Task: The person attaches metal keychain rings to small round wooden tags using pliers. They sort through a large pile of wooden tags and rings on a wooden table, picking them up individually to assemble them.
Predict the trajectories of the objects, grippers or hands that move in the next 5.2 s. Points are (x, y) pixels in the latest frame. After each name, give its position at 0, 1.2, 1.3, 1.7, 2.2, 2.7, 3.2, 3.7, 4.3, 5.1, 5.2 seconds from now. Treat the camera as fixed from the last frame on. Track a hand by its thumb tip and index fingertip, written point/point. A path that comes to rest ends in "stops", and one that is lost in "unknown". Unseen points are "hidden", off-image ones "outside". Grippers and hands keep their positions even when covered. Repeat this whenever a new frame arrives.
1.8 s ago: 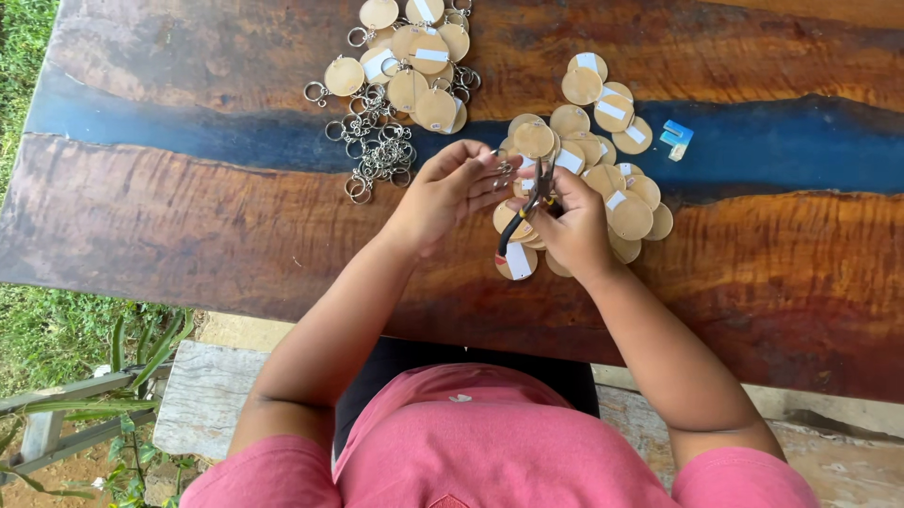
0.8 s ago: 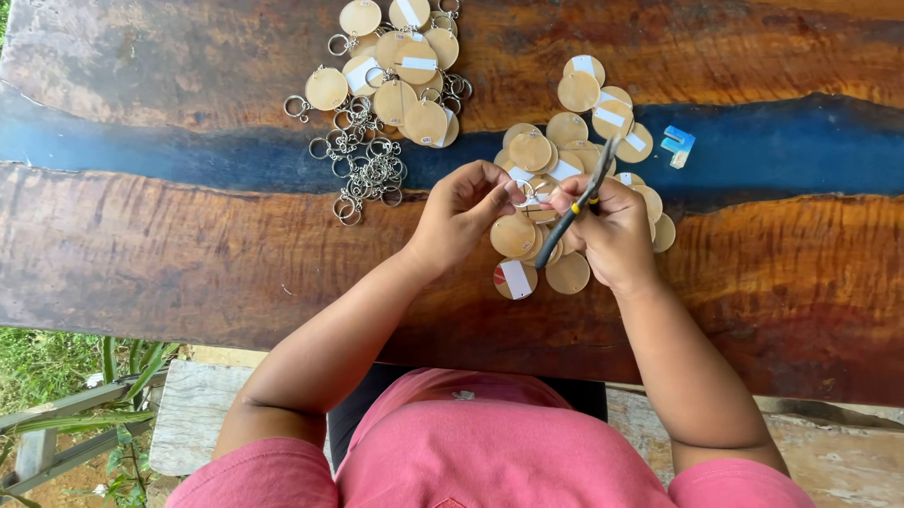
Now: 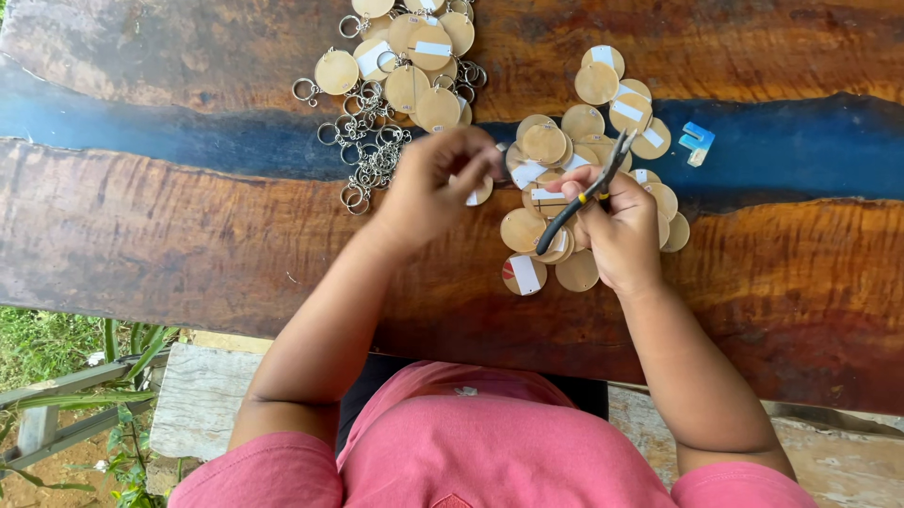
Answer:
black and yellow pliers: (595, 189) (584, 190) (584, 190) (585, 190) (584, 191) (583, 186) (590, 185) (590, 188) (557, 206) (581, 195) (583, 193)
metal key ring with chain: (501, 151) (434, 193) (434, 193) (434, 193) (434, 193) (434, 193) (434, 193) (434, 193) (434, 193) hidden hidden
metal key ring with chain: hidden (387, 156) (407, 158) (455, 160) (457, 195) (459, 228) stops
left hand: (496, 153)/(499, 153) (405, 180)/(395, 164) (411, 160)/(402, 148) (448, 163)/(449, 153) (468, 200)/(472, 194) (356, 145)/(376, 129) (308, 100)/(307, 105) (449, 140)/(464, 150) (533, 203)/(535, 210) (510, 245)/(510, 197) (512, 252)/(514, 202)
right hand: (568, 182)/(569, 180) (562, 181)/(561, 176) (562, 182)/(560, 176) (562, 183)/(561, 177) (562, 185)/(561, 181) (563, 185)/(558, 183) (569, 182)/(566, 179) (563, 187)/(559, 181) (529, 199)/(534, 189) (560, 181)/(563, 181) (566, 178)/(567, 176)

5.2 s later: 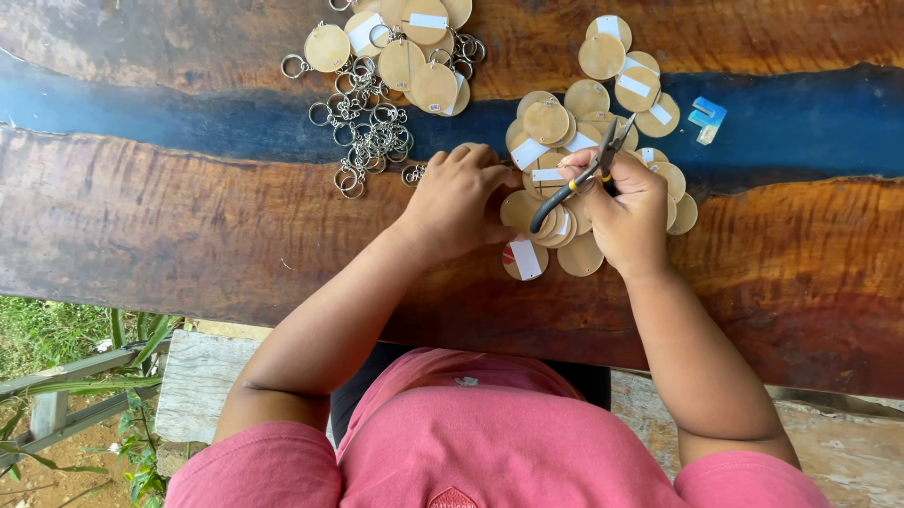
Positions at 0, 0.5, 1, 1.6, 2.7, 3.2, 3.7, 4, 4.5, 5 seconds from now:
black and yellow pliers: (586, 175) (581, 177) (562, 187) (563, 184) (542, 210) (539, 218) (539, 221) (538, 220) (536, 230) (534, 229)
round wooden tag with white label: (521, 210) (523, 178) (521, 191) (513, 194) (476, 166) (478, 176) (476, 178) (486, 217) hidden hidden
tiny metal jump ring: hidden hidden (541, 177) (545, 177) (508, 158) (513, 169) (511, 174) (514, 174) (506, 187) (503, 196)
left hand: (512, 237)/(513, 185) (509, 184)/(516, 158) (525, 183)/(533, 168) (524, 183)/(529, 172) (507, 161)/(508, 156) (508, 189)/(513, 184) (508, 191)/(513, 187) (512, 181)/(519, 194) (505, 188)/(501, 206) (504, 196)/(490, 211)
right hand: (569, 159)/(570, 157) (552, 166)/(556, 164) (539, 180)/(545, 181) (544, 176)/(546, 175) (540, 214)/(529, 194) (521, 239)/(518, 226) (526, 244)/(514, 226) (530, 241)/(515, 221) (526, 247)/(511, 229) (533, 247)/(520, 227)

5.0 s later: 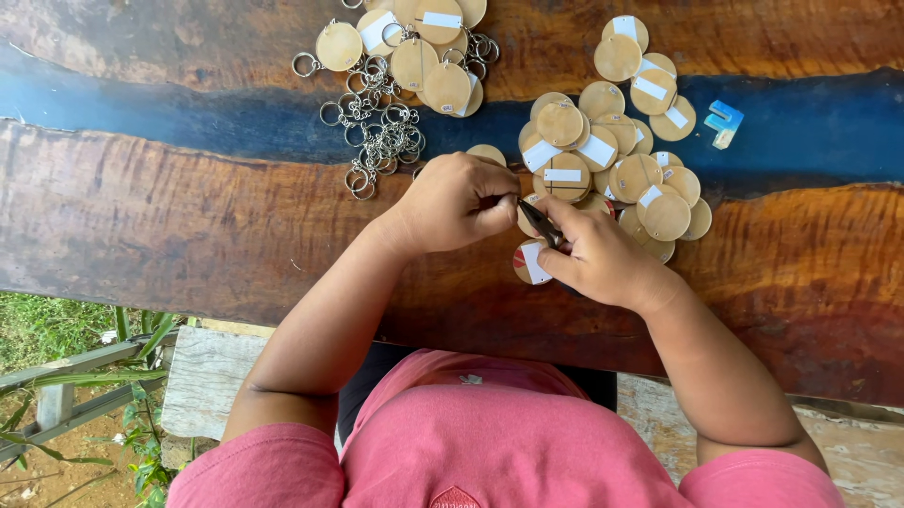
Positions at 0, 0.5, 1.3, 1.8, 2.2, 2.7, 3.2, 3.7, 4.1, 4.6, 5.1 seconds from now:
black and yellow pliers: (548, 233) (549, 229) (557, 241) (548, 259) (553, 260) (563, 262) (579, 257) (576, 257) (573, 249) (565, 222) (557, 213)
round wooden tag with white label: hidden hidden (476, 213) (499, 223) (501, 226) (499, 214) (519, 195) (514, 196) (509, 181) (500, 165) (500, 182)
tiny metal jump ring: (517, 199) (516, 199) (495, 186) (513, 218) (516, 218) (530, 215) (544, 211) (538, 213) (532, 199) (536, 185) (540, 173)
left hand: (519, 200)/(504, 215) (521, 197)/(485, 215) (481, 163)/(506, 177) (520, 164)/(523, 146) (528, 172)/(530, 157) (540, 211)/(525, 163) (526, 186)/(544, 164) (522, 183)/(534, 166) (518, 166)/(527, 150) (510, 154)/(513, 128) (531, 181)/(533, 177)
right hand: (547, 251)/(533, 230) (547, 235)/(537, 210) (547, 257)/(532, 247) (537, 273)/(524, 263) (543, 278)/(531, 264) (549, 277)/(540, 262) (569, 285)/(558, 264) (562, 274)/(554, 260) (562, 270)/(551, 249) (550, 234)/(549, 222) (546, 219)/(548, 203)

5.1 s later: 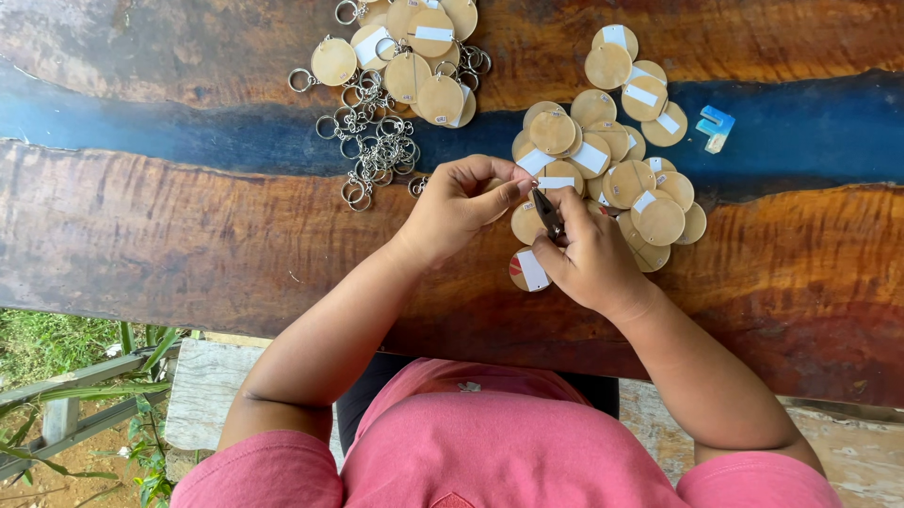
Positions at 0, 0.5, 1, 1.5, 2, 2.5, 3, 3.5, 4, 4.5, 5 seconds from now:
black and yellow pliers: (552, 222) (584, 236) (581, 238) (574, 223) (583, 210) (577, 203) (577, 202) (579, 203) (593, 202) stops
metal key ring with chain: (470, 227) (470, 227) (470, 227) (470, 227) (470, 227) (470, 227) (470, 227) (470, 227) (470, 227) (463, 217) (508, 207)
round wooden tag with white label: (494, 192) (496, 197) (497, 202) (499, 207) (500, 201) (519, 185) (524, 186) (523, 190) (550, 190) (545, 193) (543, 197)
tiny metal jump ring: (534, 182) (529, 216) (532, 225) (549, 209) (544, 201) (541, 207) (547, 208) (553, 209) stops
left hand: (526, 191)/(528, 187) (520, 214)/(528, 220) (527, 225)/(528, 234) (545, 209)/(540, 199) (541, 194)/(539, 190) (504, 181)/(535, 146) (518, 178)/(545, 165) (517, 183)/(545, 175) (538, 245)/(541, 209) (458, 234)/(474, 222) (505, 203)/(513, 196)
right hand: (541, 227)/(543, 211) (542, 233)/(538, 210) (534, 228)/(534, 219) (557, 206)/(556, 200) (549, 199)/(550, 194) (549, 206)/(544, 207) (551, 201)/(546, 198) (557, 199)/(554, 194) (571, 189)/(574, 190) (568, 193)/(571, 194) (569, 197)/(571, 198)

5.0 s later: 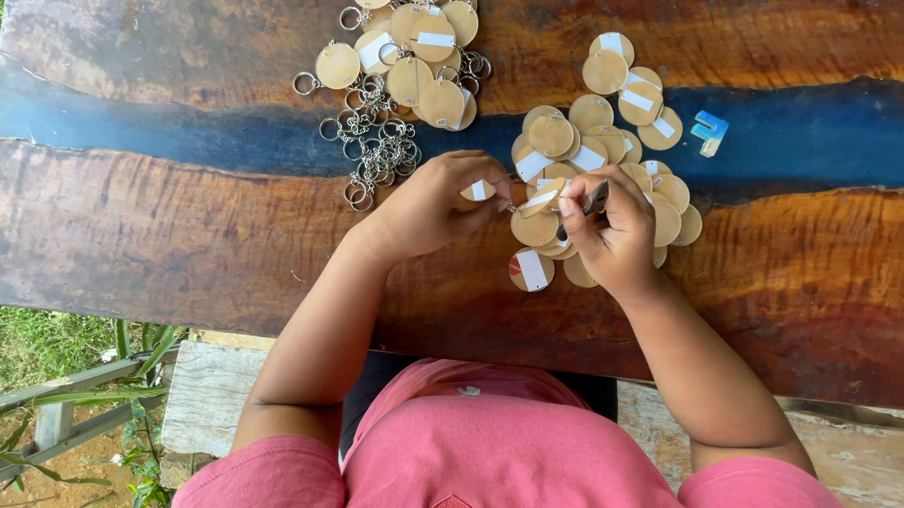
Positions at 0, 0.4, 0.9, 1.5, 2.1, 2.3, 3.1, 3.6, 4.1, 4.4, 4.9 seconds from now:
black and yellow pliers: (590, 205) (576, 215) (572, 214) (571, 210) (570, 206) (571, 205) (590, 204) (592, 217) (593, 231) stops
metal key ring with chain: (507, 206) (526, 195) (540, 204) hidden hidden hidden hidden (538, 213) stops
round wooden tag with white label: (541, 198) (529, 216) (526, 219) (527, 215) (524, 215) (523, 218) (538, 210) stops
left hand: (505, 203)/(512, 197) (522, 194)/(526, 188) (535, 203)/(539, 196) (511, 183)/(517, 173) (527, 202)/(540, 192) (528, 205)/(541, 196) (538, 210)/(549, 210) (565, 228)/(571, 190) (552, 217)/(557, 201) (551, 212)/(558, 201) (552, 207)/(555, 196)
right hand: (567, 198)/(569, 199) (552, 213)/(553, 211) (547, 212)/(548, 210) (547, 208)/(547, 208) (542, 203)/(544, 203) (545, 201)/(544, 202) (567, 195)/(569, 195) (567, 205)/(569, 204) (567, 215)/(572, 212) (565, 207)/(570, 209) (570, 206)/(573, 205)

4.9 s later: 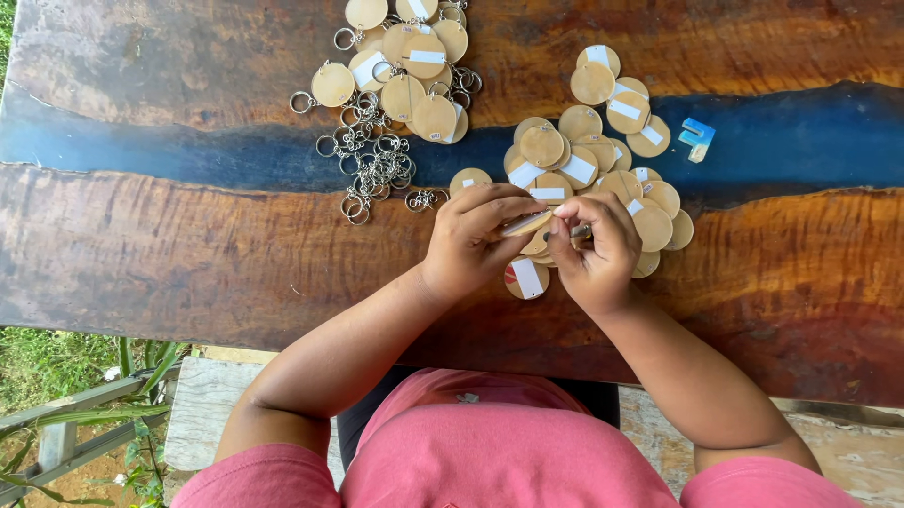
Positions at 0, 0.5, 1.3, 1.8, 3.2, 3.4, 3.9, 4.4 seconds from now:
black and yellow pliers: (579, 233) (579, 227) (541, 242) (543, 248) stops
metal key ring with chain: (524, 222) (528, 212) hidden hidden (510, 199) (511, 200) hidden hidden
round wooden tag with white label: (527, 224) (528, 213) (502, 190) (508, 198) (508, 202) (511, 205) (511, 207) (502, 196)
tiny metal jump ring: (551, 212) (552, 209) hidden hidden (535, 199) stops
left hand: (540, 215)/(543, 204) (546, 218)/(545, 205) (525, 193)/(527, 186) (530, 204)/(535, 195) (530, 203)/(530, 193) (533, 205)/(534, 195) (533, 209)/(531, 196) (526, 202)/(529, 196)
right hand: (559, 213)/(562, 212) (560, 212)/(561, 214) (542, 264)/(526, 220) (523, 260)/(517, 230) (550, 269)/(534, 234) (550, 268)/(534, 241) (530, 264)/(530, 243) (549, 273)/(528, 235)

